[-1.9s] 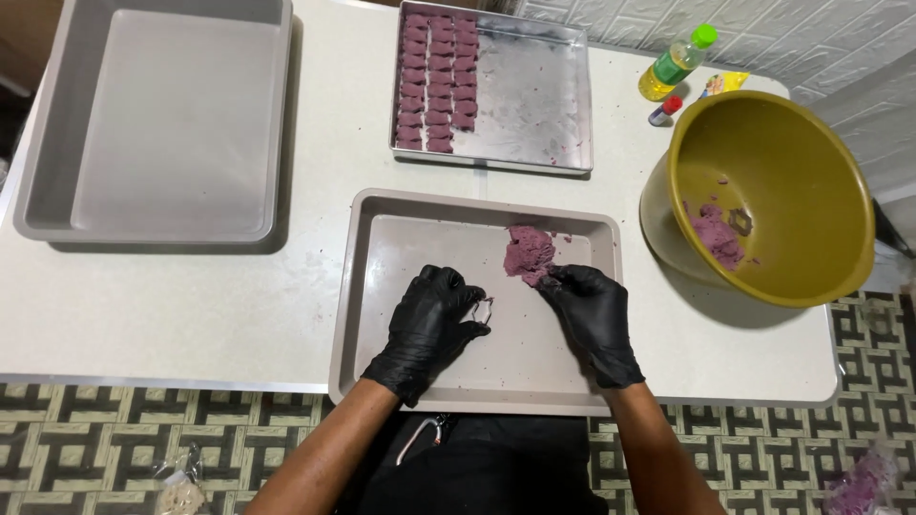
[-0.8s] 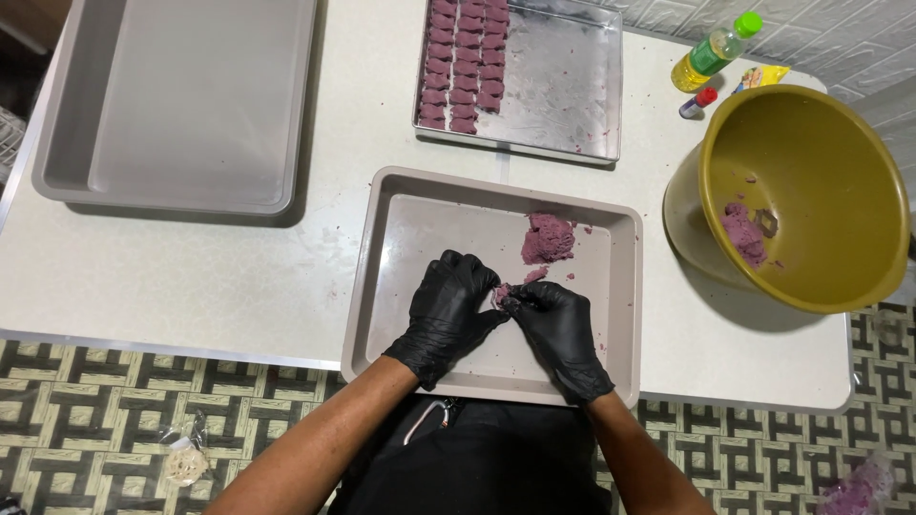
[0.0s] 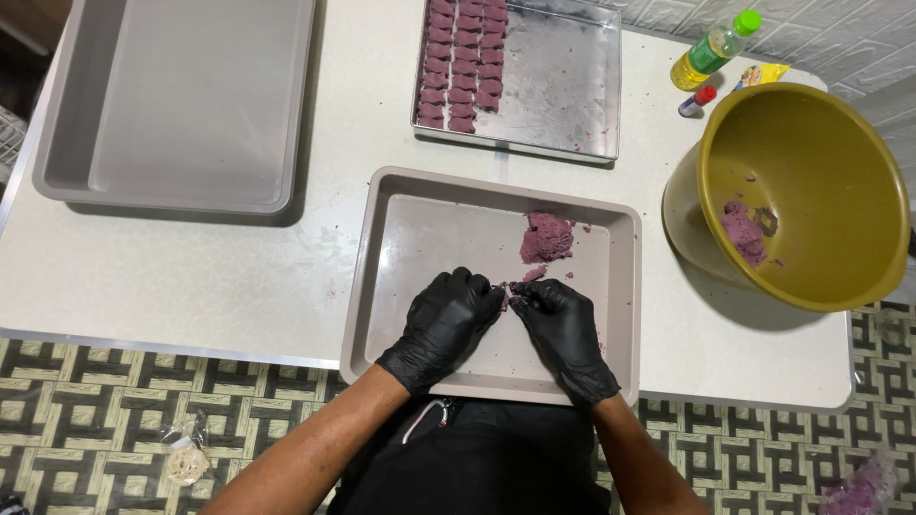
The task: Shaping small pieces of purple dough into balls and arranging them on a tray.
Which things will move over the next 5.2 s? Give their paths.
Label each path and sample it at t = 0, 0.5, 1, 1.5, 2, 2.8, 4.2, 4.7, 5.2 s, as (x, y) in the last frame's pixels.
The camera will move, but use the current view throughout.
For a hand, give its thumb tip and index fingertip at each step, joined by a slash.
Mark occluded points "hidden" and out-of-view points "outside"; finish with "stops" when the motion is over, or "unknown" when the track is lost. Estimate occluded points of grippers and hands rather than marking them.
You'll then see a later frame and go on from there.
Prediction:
left hand: (497, 314)/(492, 301) (496, 310)/(492, 303) (493, 308)/(497, 289) (496, 323)/(509, 302) (501, 328)/(500, 279) (491, 328)/(494, 299) (497, 347)/(494, 311) (493, 333)/(491, 302) (493, 322)/(488, 311)
right hand: (511, 304)/(515, 290) (509, 302)/(506, 297) (505, 306)/(508, 293) (566, 291)/(571, 270) (536, 282)/(537, 271) (515, 303)/(513, 298) (512, 314)/(512, 305) (532, 305)/(536, 290) (509, 314)/(512, 302)

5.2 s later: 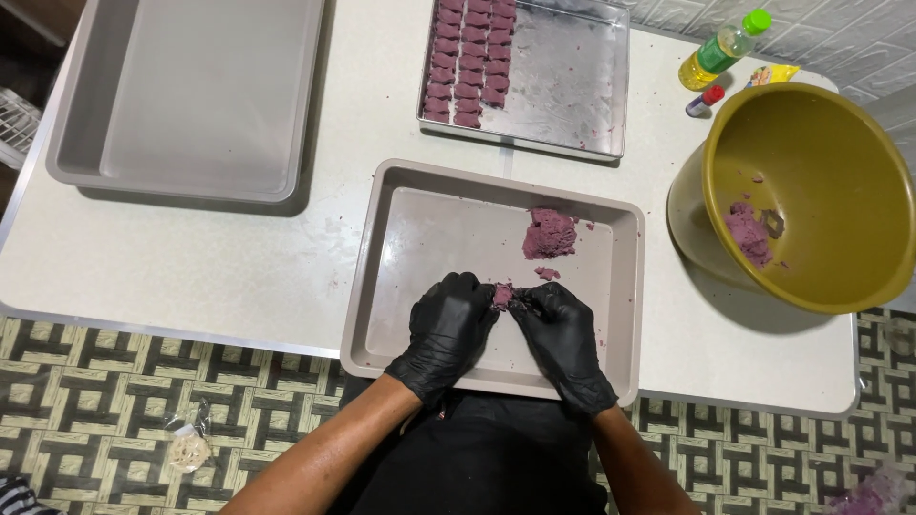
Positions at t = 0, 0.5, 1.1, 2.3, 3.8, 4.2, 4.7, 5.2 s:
left hand: (492, 315)/(488, 304) (497, 314)/(490, 305) (500, 322)/(498, 290) (500, 318)/(499, 289) (496, 318)/(494, 279) (499, 326)/(487, 294) (503, 314)/(499, 287) (503, 305)/(498, 302)

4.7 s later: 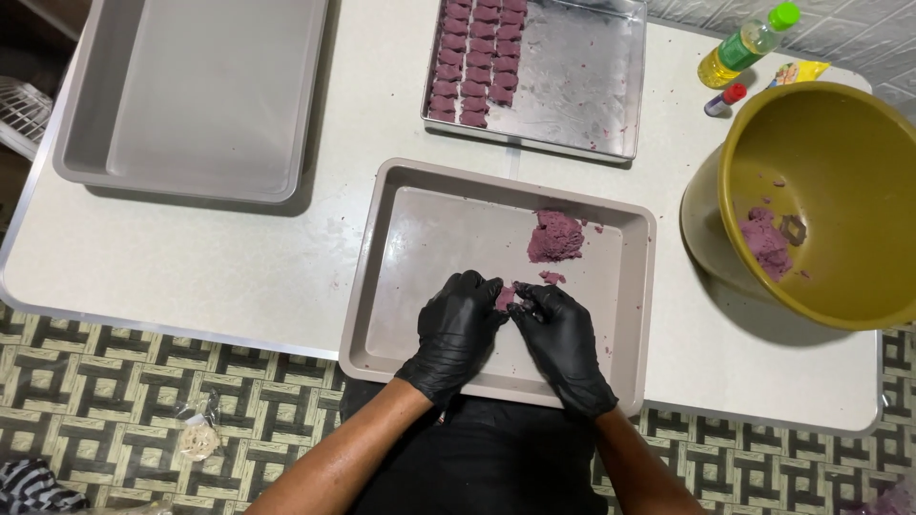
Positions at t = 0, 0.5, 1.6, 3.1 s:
right hand: (511, 310)/(516, 289) (517, 310)/(515, 291) (557, 290)/(556, 275) (510, 316)/(501, 307)

